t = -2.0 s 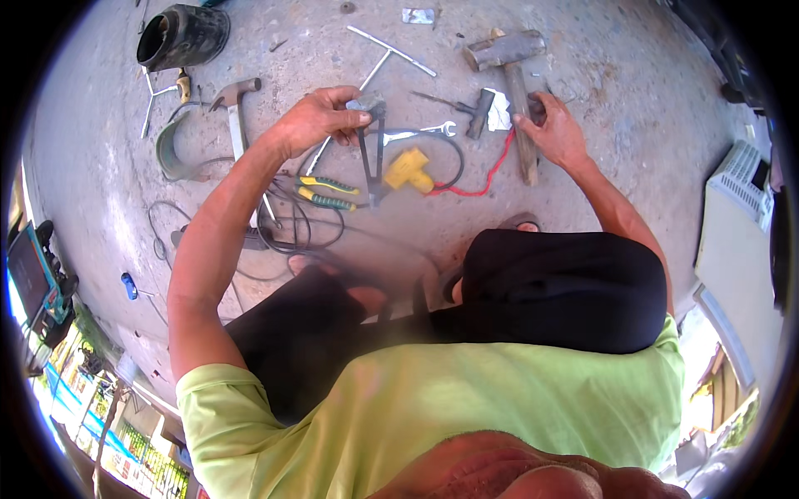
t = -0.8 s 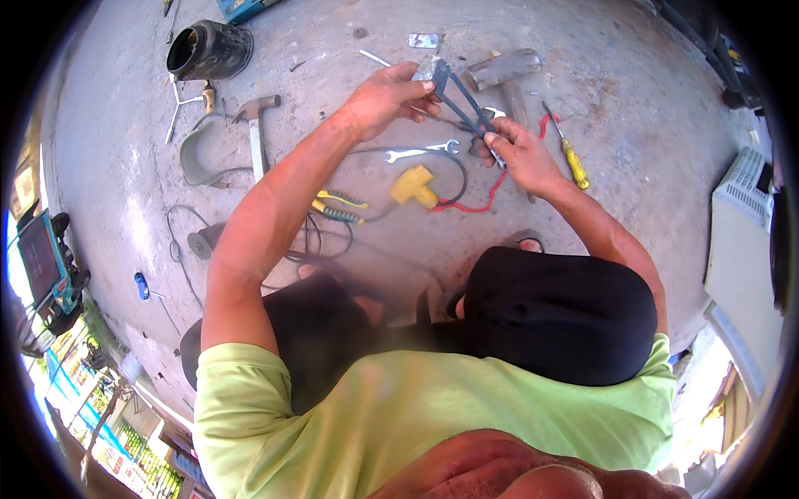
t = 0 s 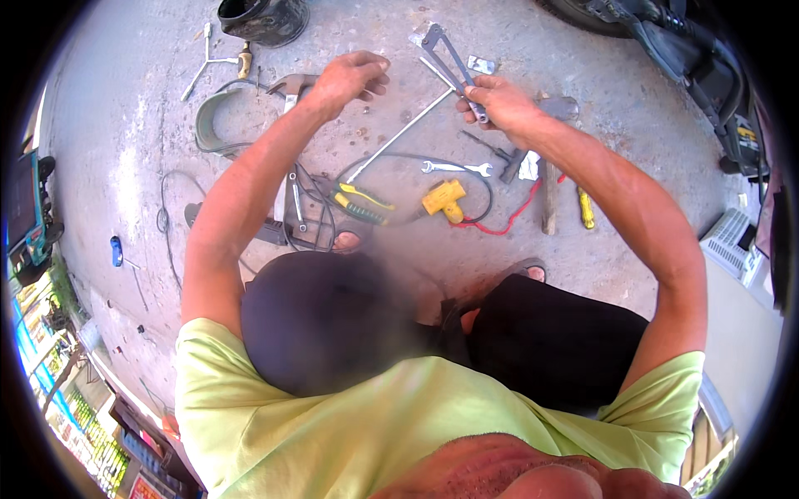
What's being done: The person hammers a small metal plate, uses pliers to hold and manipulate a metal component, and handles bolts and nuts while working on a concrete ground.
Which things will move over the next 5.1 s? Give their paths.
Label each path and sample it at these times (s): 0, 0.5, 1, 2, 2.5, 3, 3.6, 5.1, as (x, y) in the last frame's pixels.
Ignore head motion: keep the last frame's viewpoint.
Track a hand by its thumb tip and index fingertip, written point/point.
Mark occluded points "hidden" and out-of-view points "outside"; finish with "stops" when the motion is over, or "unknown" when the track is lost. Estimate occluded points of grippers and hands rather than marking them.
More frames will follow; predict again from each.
triangular slotted metal bracket: (451, 66) (352, 74) (331, 81) (399, 154) stops
claw hammer with flat metal handle: (290, 107) (290, 107) (290, 107) (290, 107) (291, 124) (292, 131) (291, 132) (314, 98)
small rusty round nut: hidden hidden hidden (388, 44) (371, 61) (370, 56) stops
left hand: (383, 64)/(383, 65) (356, 81)/(357, 80) (336, 88)/(338, 86) (333, 132)/(330, 125) (300, 138)/(287, 131) (301, 142)/(286, 141) (302, 143)/(286, 141) (316, 107)/(307, 91)
right hand: (465, 90)/(457, 95) (379, 100)/(382, 99) (361, 61)/(355, 51) (379, 49)/(382, 41) (360, 68)/(373, 62) (367, 62)/(372, 58) stops

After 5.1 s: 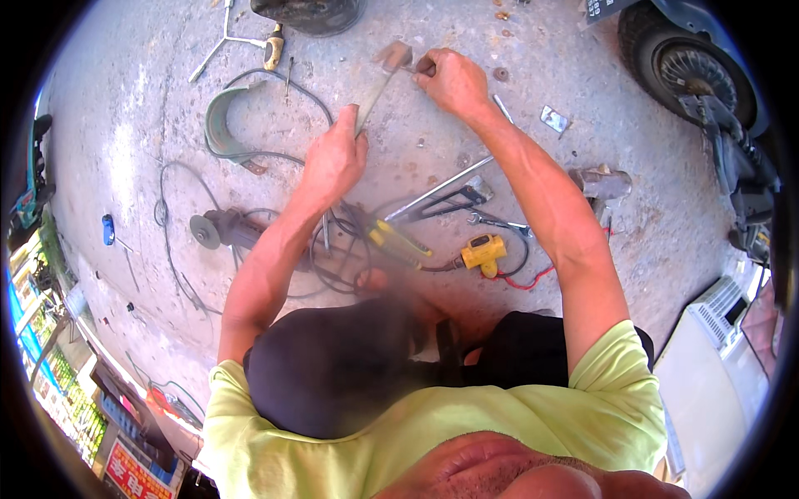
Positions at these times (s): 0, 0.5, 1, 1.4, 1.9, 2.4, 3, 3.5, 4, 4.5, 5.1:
claw hammer with flat metal handle: (360, 122) (342, 114) (341, 140) (340, 148) (342, 148) (353, 154) (367, 149) (339, 175) stops
black T-handle tool: hidden hidden hidden (550, 222) (550, 222) (550, 222) (550, 222) (550, 222) (547, 209) (512, 251) (512, 258)
small rusty round nut: (426, 67) (427, 66) (425, 64) (467, 99) (516, 159) hidden hidden hidden hidden hidden hidden
left hand: (360, 131)/(350, 106) (353, 123)/(342, 103) (356, 145)/(353, 140) (349, 148)/(335, 151) (336, 136)/(317, 125) (355, 129)/(345, 115) (379, 146)/(375, 132) (412, 161)/(407, 146) (424, 168)/(420, 155) (502, 227)/(509, 173) (514, 227)/(543, 200)
right hand: (421, 77)/(426, 69) (422, 77)/(427, 68) (417, 75)/(427, 65) (461, 110)/(472, 105) (515, 168)/(515, 157) (551, 240)/(552, 229) (580, 243)/(575, 228) (553, 236)/(553, 215) (542, 211)/(546, 198) (514, 239)/(490, 213) (512, 257)/(493, 224)

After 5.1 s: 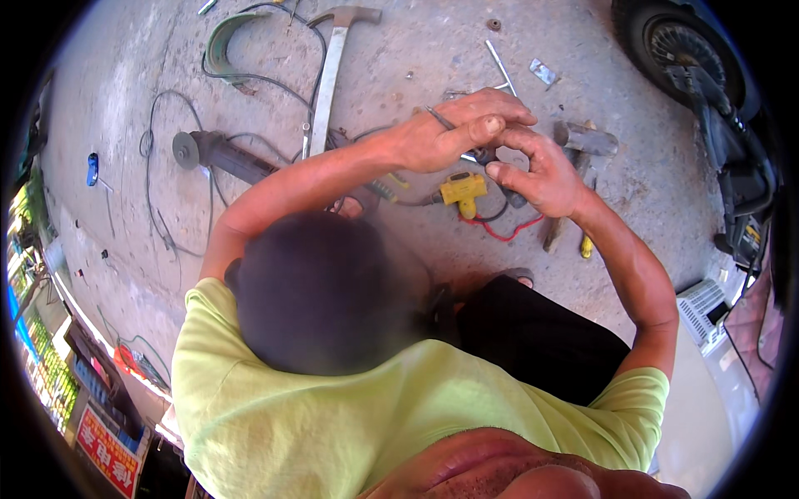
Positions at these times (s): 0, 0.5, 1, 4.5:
black T-handle tool: (492, 162) (494, 145) (608, 172) hidden
left hand: (495, 125)/(526, 119) (472, 66)/(521, 88) (379, 21)/(429, 35) (413, 50)/(430, 65)
right hand: (492, 174)/(474, 144) (487, 161)/(477, 114) (603, 197)/(586, 165) unknown

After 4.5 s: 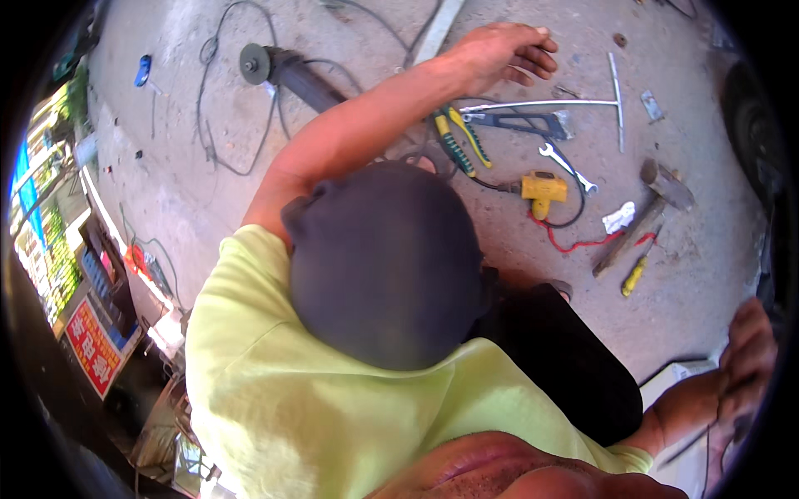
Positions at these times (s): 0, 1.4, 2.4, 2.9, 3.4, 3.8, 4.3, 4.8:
triangular slotted metal bracket: (522, 122) (522, 122) (522, 122) (522, 122) (522, 122) (522, 122) (536, 120) (538, 100)
small rusty round nut: hidden (617, 110) (584, 62) stops
short steel bolt: (566, 91) (566, 91) (566, 91) (566, 91) (566, 93) (615, 82) (596, 112) (595, 105)
left hand: (544, 33)/(553, 54) (518, 81)/(517, 75) (499, 77)/(501, 74) (504, 80)/(504, 75) (507, 84)/(507, 78) (515, 86)/(515, 81) (518, 131)/(534, 111) (532, 114)/(531, 87)

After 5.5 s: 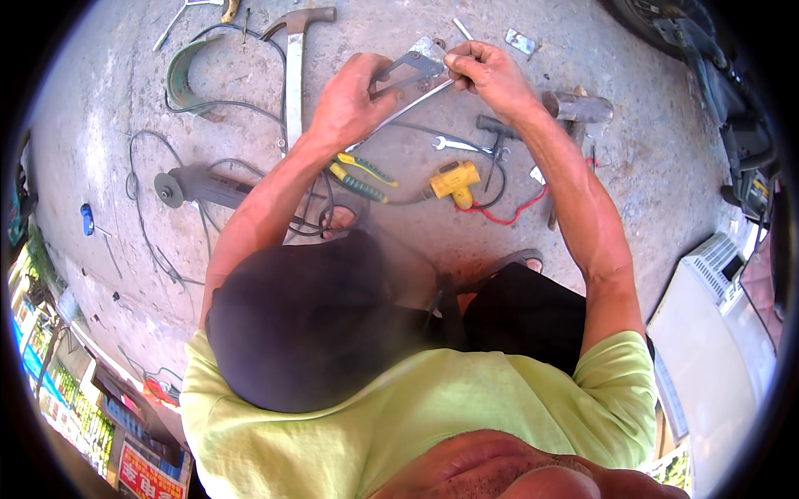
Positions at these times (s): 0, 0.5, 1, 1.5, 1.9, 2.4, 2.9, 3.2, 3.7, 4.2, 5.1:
triangular slotted metal bracket: (402, 72) (386, 58) (397, 50) (412, 51) (412, 50) (412, 51) (413, 52) (413, 53) (394, 60) stops
claw hammer with flat metal handle: (293, 82) (293, 82) (293, 82) (293, 82) (293, 82) (293, 82) (293, 82) (293, 82) (294, 78) (279, 85) (361, 71)
short steel bolt: (449, 62) (476, 44) (471, 37) (454, 40) (450, 43) (443, 44) (445, 42) (442, 44) (441, 43) stops
left hand: (395, 94)/(385, 67) (376, 80)/(370, 51) (387, 69)/(382, 44) (400, 66)/(398, 42) (402, 66)/(400, 43) (402, 68)/(399, 43) (404, 66)/(401, 43) (403, 68)/(400, 44) (343, 58)/(325, 45) (292, 85)/(285, 86) (371, 96)/(361, 49)
right hand: (445, 59)/(443, 64) (472, 45)/(464, 34) (465, 41)/(465, 32) (450, 45)/(449, 35) (447, 48)/(444, 37) (443, 48)/(441, 37) (442, 49)/(442, 37) (442, 49)/(442, 38) (442, 50)/(442, 40) (437, 49)/(438, 39) (435, 50)/(438, 40)

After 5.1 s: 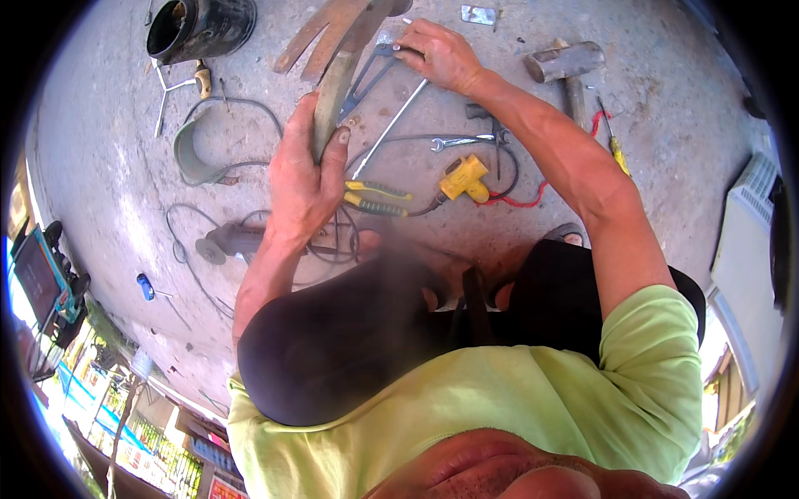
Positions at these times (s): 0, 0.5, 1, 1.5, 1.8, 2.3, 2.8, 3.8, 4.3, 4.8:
claw hammer with flat metal handle: (327, 110) (333, 118) (326, 114) (326, 117) (300, 121) (318, 117) (309, 122) (323, 124) (324, 121) (334, 117)
short steel bolt: (397, 47) (397, 48) (398, 49) (399, 50) (399, 47) (406, 38) (403, 33) (404, 45) (399, 48) (396, 48)
left hand: (340, 133)/(314, 94) (340, 141)/(322, 106) (336, 139)/(318, 105) (341, 135)/(329, 114) (321, 124)/(314, 118) (333, 108)/(328, 96) (319, 104)/(315, 90) (335, 116)/(331, 107) (335, 128)/(320, 107) (343, 131)/(328, 102)

